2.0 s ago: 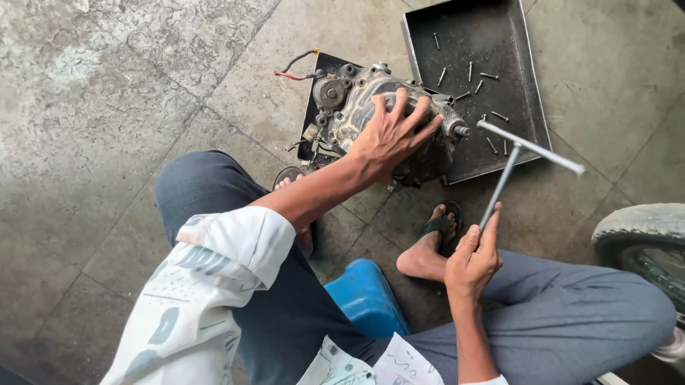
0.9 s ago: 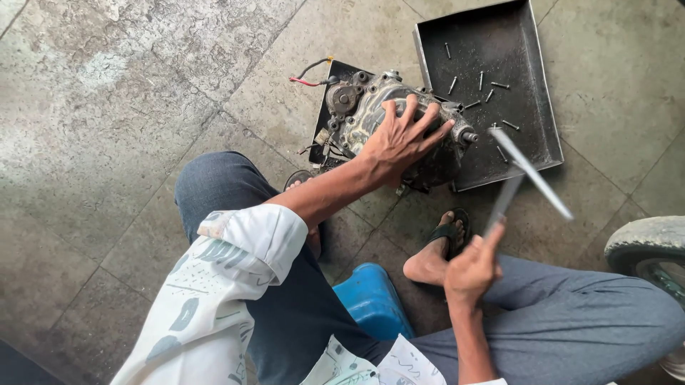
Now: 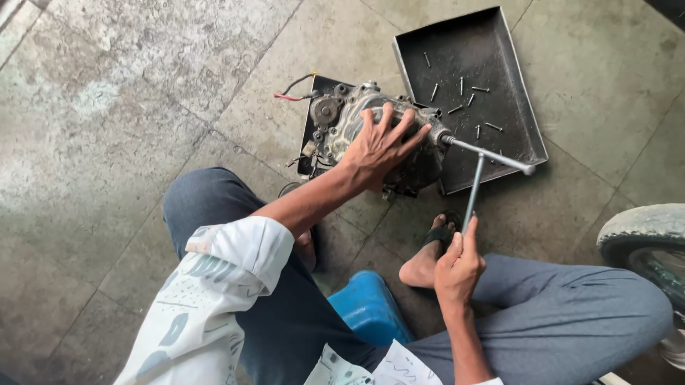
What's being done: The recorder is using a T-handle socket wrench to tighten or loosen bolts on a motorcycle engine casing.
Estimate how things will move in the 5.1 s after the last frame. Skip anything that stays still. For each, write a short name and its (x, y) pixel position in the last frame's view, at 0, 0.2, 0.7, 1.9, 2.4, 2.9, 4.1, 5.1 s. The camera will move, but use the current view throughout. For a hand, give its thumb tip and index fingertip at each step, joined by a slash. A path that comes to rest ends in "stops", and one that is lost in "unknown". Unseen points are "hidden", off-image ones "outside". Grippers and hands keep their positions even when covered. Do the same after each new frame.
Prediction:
silver T-handle socket wrench: (475, 187) (507, 204) (498, 191) (499, 200) (474, 181) (476, 183) (477, 186) (470, 187)

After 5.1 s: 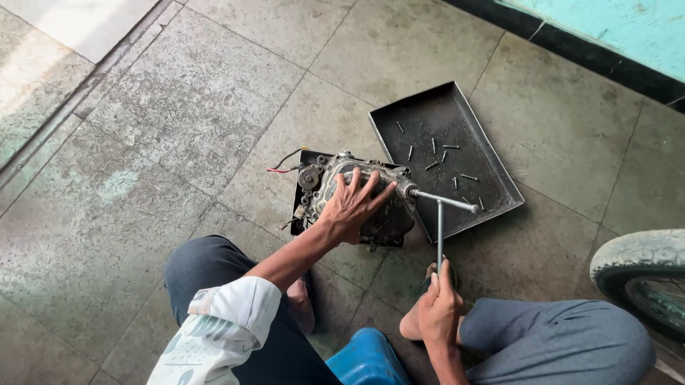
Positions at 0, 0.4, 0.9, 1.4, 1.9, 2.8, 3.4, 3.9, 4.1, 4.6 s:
silver T-handle socket wrench: (440, 229) (441, 226) (459, 240) (424, 230) (435, 229) (437, 229) (494, 250) (496, 276) (503, 268) (503, 268)
grey motorcycle engine with TVS cover: (355, 199) (354, 198) (353, 201) (352, 200) (353, 199) (349, 197) (354, 196) (364, 189) (372, 187) (371, 194)
left hand: (349, 241)/(394, 183) (349, 242)/(393, 181) (351, 241)/(392, 182) (349, 240)/(393, 183) (348, 239)/(394, 181) (346, 242)/(392, 180) (350, 241)/(389, 181) (355, 231)/(389, 176) (351, 234)/(380, 176) (347, 244)/(372, 180)
right hand: (438, 278)/(450, 259) (437, 277)/(447, 259) (443, 281)/(456, 262) (430, 279)/(436, 258) (434, 277)/(444, 258) (429, 279)/(438, 260) (477, 256)/(476, 259) (484, 288)/(492, 292) (472, 230)/(484, 228) (374, 246)/(389, 180)

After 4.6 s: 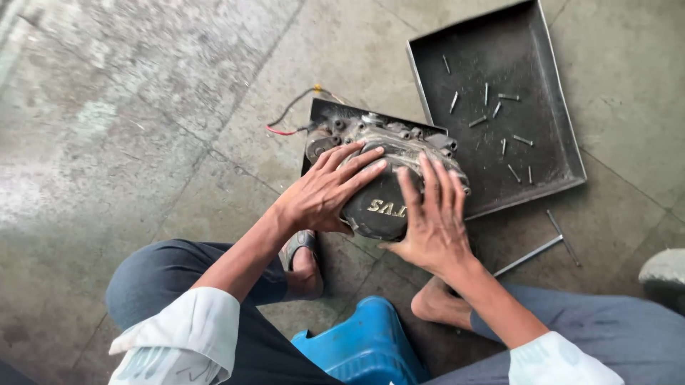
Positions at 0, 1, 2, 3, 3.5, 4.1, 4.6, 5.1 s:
silver T-handle socket wrench: (535, 252) (535, 252) (535, 252) (535, 252) (549, 238) (552, 245) (532, 261) (517, 243)
grey motorcycle engine with TVS cover: (382, 176) (390, 175) (389, 185) (404, 176) (409, 177) (400, 182) (387, 186) (380, 184)
left hand: (346, 236)/(385, 161) (350, 226)/(390, 160) (358, 255)/(431, 197) (374, 232)/(441, 177) (381, 232)/(447, 176) (379, 227)/(449, 176) (379, 245)/(450, 180) (389, 227)/(452, 176)
right hand: (381, 241)/(409, 165) (384, 233)/(395, 167) (374, 262)/(442, 220) (412, 216)/(431, 219) (512, 241)/(515, 249) (533, 253)/(532, 259) (491, 314)/(483, 296) (496, 306)/(490, 291)

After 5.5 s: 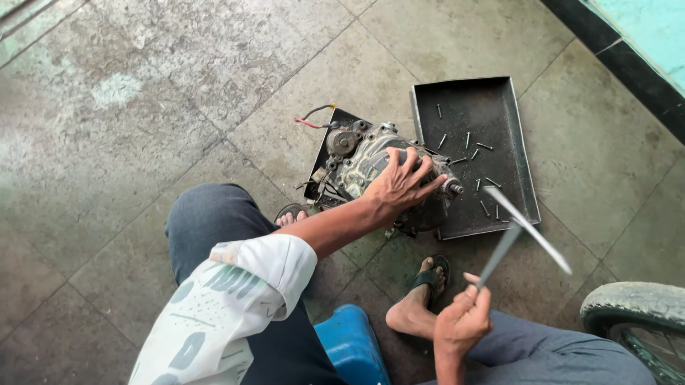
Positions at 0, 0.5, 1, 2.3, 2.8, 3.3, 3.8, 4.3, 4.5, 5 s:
silver T-handle socket wrench: (500, 251) (469, 238) (495, 255) (467, 239) (465, 242) (460, 238) (478, 236) (524, 257) (505, 268) (474, 262)
left hand: (389, 216)/(445, 173) (393, 207)/(440, 173) (387, 212)/(440, 172) (378, 220)/(435, 173) (377, 214)/(435, 171) (378, 224)/(433, 167) (371, 223)/(428, 167) (375, 219)/(434, 167) stops
right hand: (469, 283)/(464, 273) (459, 281)/(459, 270) (463, 285)/(463, 270) (453, 282)/(452, 267) (451, 278)/(451, 266) (442, 277)/(441, 265) (456, 275)/(455, 264) (493, 276)/(489, 270) (484, 276)/(480, 278) (469, 260)/(484, 273)

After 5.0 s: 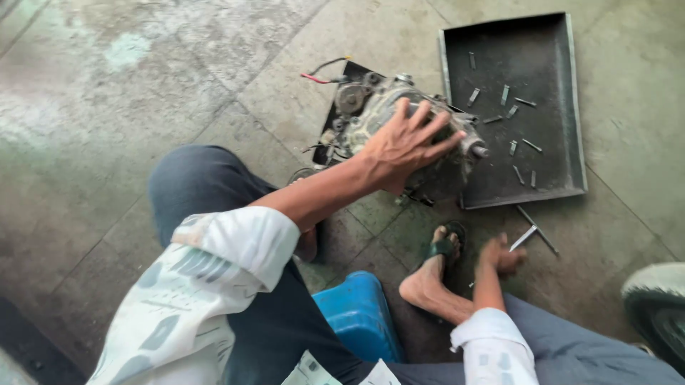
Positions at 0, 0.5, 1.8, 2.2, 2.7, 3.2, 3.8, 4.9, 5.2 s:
grey motorcycle engine with TVS cover: (402, 136) (403, 138) (407, 135) (407, 135) (391, 134) (387, 133) (386, 135) (393, 137) (391, 136)
left hand: (391, 189)/(465, 132) (387, 189)/(461, 132) (391, 186)/(462, 124) (367, 179)/(437, 96) (336, 159)/(339, 112) (350, 163)/(361, 117) (354, 163)/(360, 115) (364, 184)/(408, 114) (362, 180)/(415, 114)
right hand: (501, 234)/(518, 249) (434, 181)/(453, 189) (450, 187)/(443, 187) (409, 186)/(463, 189) (361, 176)/(381, 91) (370, 176)/(382, 106) (372, 175)/(382, 110) (372, 180)/(408, 121) (368, 179)/(410, 124)

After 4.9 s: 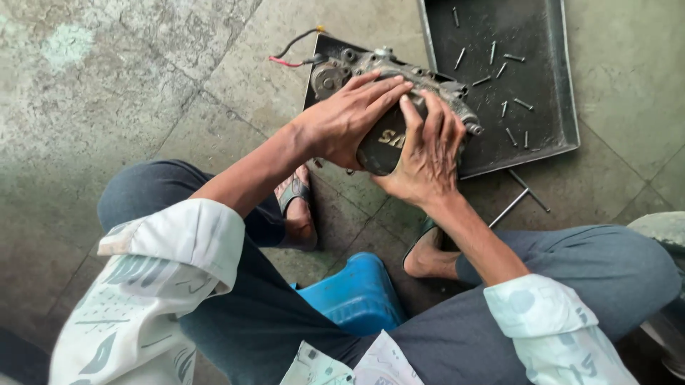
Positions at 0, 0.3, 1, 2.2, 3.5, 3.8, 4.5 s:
grey motorcycle engine with TVS cover: (392, 113) (390, 112) (398, 111) (412, 112) (413, 112) (412, 113) (413, 103)
left hand: (365, 167)/(406, 85) (363, 163)/(414, 84) (366, 164)/(416, 86) (390, 151)/(440, 83) (383, 160)/(434, 82) (390, 161)/(446, 74) (376, 152)/(455, 90)
right hand: (373, 161)/(406, 95) (370, 162)/(409, 97) (379, 161)/(414, 96) (391, 169)/(442, 90) (400, 164)/(439, 89) (400, 162)/(438, 80) (499, 199)/(523, 200)

